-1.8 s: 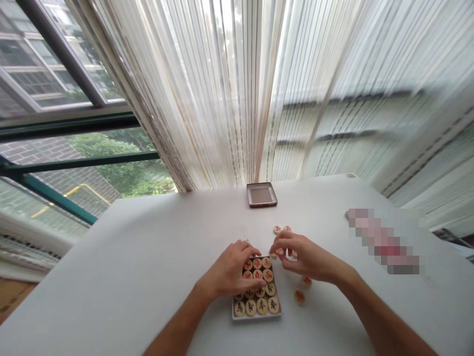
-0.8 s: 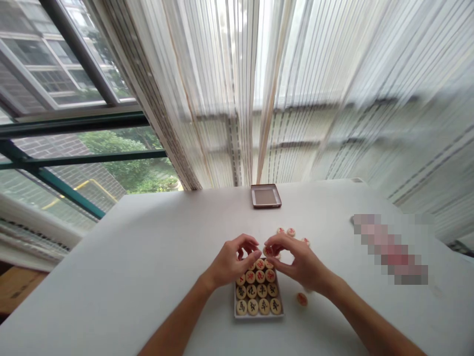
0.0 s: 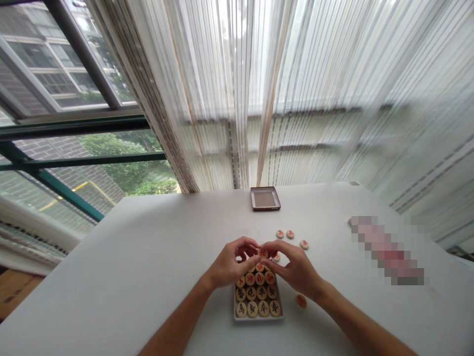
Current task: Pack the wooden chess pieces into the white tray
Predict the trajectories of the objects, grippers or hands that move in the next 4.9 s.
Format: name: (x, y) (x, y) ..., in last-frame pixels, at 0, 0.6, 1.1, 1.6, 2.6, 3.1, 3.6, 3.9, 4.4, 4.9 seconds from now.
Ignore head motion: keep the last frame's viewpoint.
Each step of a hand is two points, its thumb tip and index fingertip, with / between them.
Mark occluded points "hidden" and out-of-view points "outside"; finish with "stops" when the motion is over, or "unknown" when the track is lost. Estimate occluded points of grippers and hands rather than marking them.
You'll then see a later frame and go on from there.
round wooden chess piece with red character: (261, 253) (270, 246) (273, 263) (255, 294) (267, 268) (249, 289) (240, 295) stops
left hand: (261, 258)/(260, 249) (247, 264)/(249, 251) (244, 280)/(246, 260) (244, 271)/(246, 260) (257, 264)/(259, 261) (243, 277)/(246, 260) (241, 274)/(245, 260) (241, 274)/(245, 261) (241, 285)/(246, 261) (244, 249)/(243, 254)
right hand: (263, 261)/(262, 251) (271, 248)/(268, 244) (272, 260)/(274, 259) (257, 296)/(259, 289) (268, 269)/(270, 267) (250, 291)/(250, 291) (244, 293)/(243, 299) (244, 289)/(243, 295) (315, 249)/(316, 250) (300, 230)/(297, 229)

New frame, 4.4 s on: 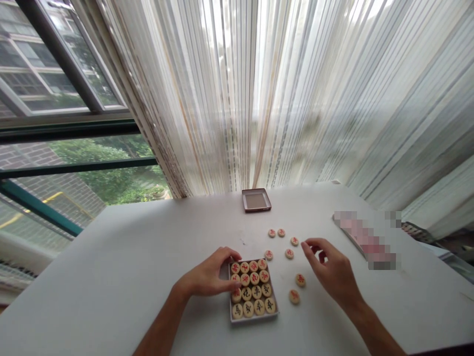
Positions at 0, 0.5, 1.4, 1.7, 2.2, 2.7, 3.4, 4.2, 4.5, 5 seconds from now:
round wooden chess piece with red character: (295, 241) (295, 241) (291, 234) (276, 236) (256, 253) (255, 252) (291, 231) (291, 235) stops
round wooden chess piece with red character: (290, 254) (290, 254) (290, 254) (290, 254) (290, 254) (290, 254) (290, 254) (287, 251) (270, 251) (261, 256)
left hand: (236, 287)/(240, 263) (238, 250)/(237, 255) (243, 244)/(243, 255) (245, 243)/(245, 244) (257, 252)/(256, 249) (255, 256)/(257, 249) (246, 244)/(247, 244) (248, 248)/(249, 249) (253, 251)/(254, 251) (261, 256)/(258, 253)
right hand: (304, 244)/(305, 245) (290, 228)/(288, 228) (290, 234)/(293, 234) (278, 241)/(278, 237) (259, 260)/(259, 256) (260, 259)/(258, 252) (291, 232)/(291, 228) (287, 256)/(284, 254) (272, 257)/(269, 251) (261, 266)/(259, 254)

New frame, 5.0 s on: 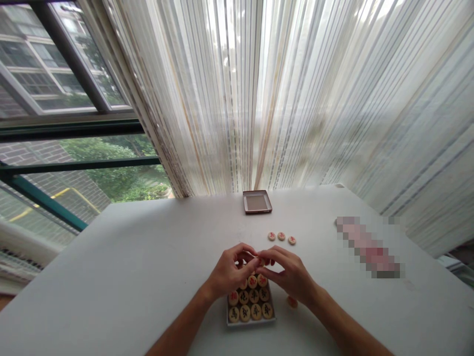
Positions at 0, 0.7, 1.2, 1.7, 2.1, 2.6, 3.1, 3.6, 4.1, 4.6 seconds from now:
round wooden chess piece with red character: (292, 240) (292, 240) (292, 240) (292, 240) (292, 240) (292, 240) (292, 240) (292, 240) (291, 237) (255, 252)
round wooden chess piece with red character: (259, 259) (258, 260) (256, 257) (262, 258) (251, 288) (242, 297) stops
left hand: (259, 260)/(257, 257) (258, 260)/(254, 256) (256, 261)/(256, 253) (247, 277)/(247, 259) (243, 278)/(247, 261) (244, 285)/(246, 264) (246, 302)/(250, 264) (246, 262)/(245, 261) (248, 264)/(246, 262) (251, 253)/(250, 246)
right hand: (259, 270)/(257, 258) (260, 268)/(255, 257) (261, 266)/(257, 255) (263, 259)/(263, 254) (252, 290)/(253, 287) (247, 294)/(249, 301) (287, 250)/(289, 255) (291, 243)/(290, 233) (292, 241)/(290, 236) (256, 260)/(254, 251)

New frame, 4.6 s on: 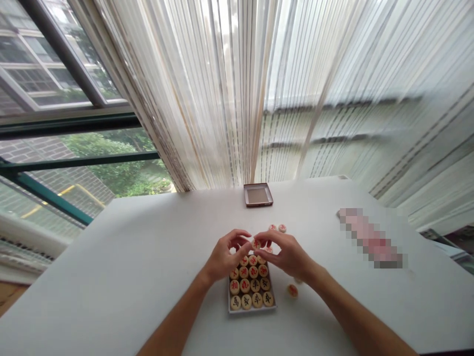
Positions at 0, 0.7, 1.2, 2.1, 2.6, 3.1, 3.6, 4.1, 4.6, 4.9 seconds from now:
left hand: (252, 246)/(251, 238) (255, 253)/(255, 245) (255, 253)/(256, 245) (252, 248)/(252, 243) (254, 248)/(253, 244) (259, 255)/(256, 244) (249, 243)/(250, 242) (257, 270)/(256, 253) (256, 261)/(256, 256) (255, 259)/(256, 256)

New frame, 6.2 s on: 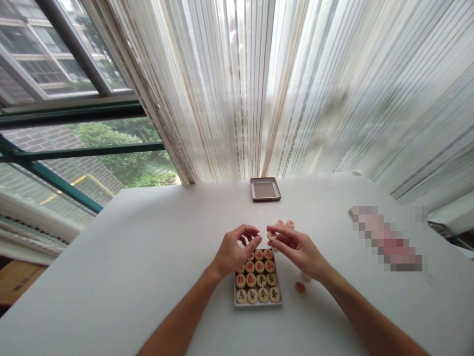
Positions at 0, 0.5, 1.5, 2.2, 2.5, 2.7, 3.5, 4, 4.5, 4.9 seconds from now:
round wooden chess piece with red character: (271, 235) (267, 239) (272, 243) (266, 264) (264, 276) stops
round wooden chess piece with red character: (307, 274) (307, 274) (307, 274) (307, 274) (307, 274) (307, 274) (307, 274) (307, 274) (307, 274) (300, 257)
round wooden chess piece with red character: (300, 288) (300, 288) (300, 288) (300, 288) (300, 288) (300, 288) (300, 288) (300, 288) (300, 288) (291, 256)
left hand: (261, 238)/(260, 234) (267, 245)/(264, 237) (258, 249)/(258, 245) (259, 256)/(261, 249) (259, 258)/(261, 249) (259, 257)/(261, 248) (264, 284)/(266, 251) (259, 254)/(260, 247) stops
right hand: (273, 243)/(267, 228) (270, 248)/(264, 235) (272, 252)/(275, 246) (266, 267)/(266, 266) (265, 283)/(262, 282) (263, 282)/(260, 284) (286, 231)/(283, 232) (300, 236)/(295, 234) (303, 300)/(293, 273) (291, 259)/(285, 251)

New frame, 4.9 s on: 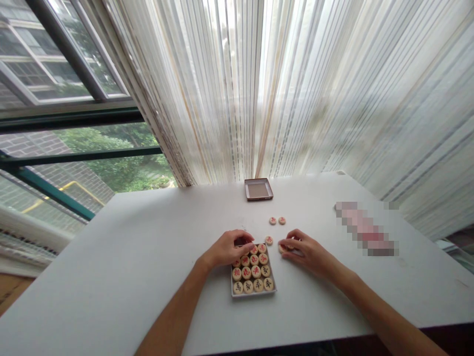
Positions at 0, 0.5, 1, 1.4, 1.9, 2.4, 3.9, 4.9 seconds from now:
round wooden chess piece with red character: (269, 240) (269, 240) (262, 226) stops
round wooden chess piece with red character: (291, 249) (282, 235) stops
round wooden chess piece with red character: (283, 249) (276, 237) stops
left hand: (254, 246)/(255, 243) (264, 237)/(262, 233) (266, 228)/(264, 224) (274, 221)/(274, 220) (272, 221)/(274, 219) (245, 220)/(246, 224) (260, 222)/(269, 227) (242, 213)/(252, 221)
right hand: (283, 252)/(278, 245) (279, 241)/(275, 233) (281, 233)/(277, 226) (282, 220)/(279, 220) (287, 235)/(285, 224) (288, 238)/(282, 225) (286, 231)/(279, 227) (286, 235)/(277, 227)

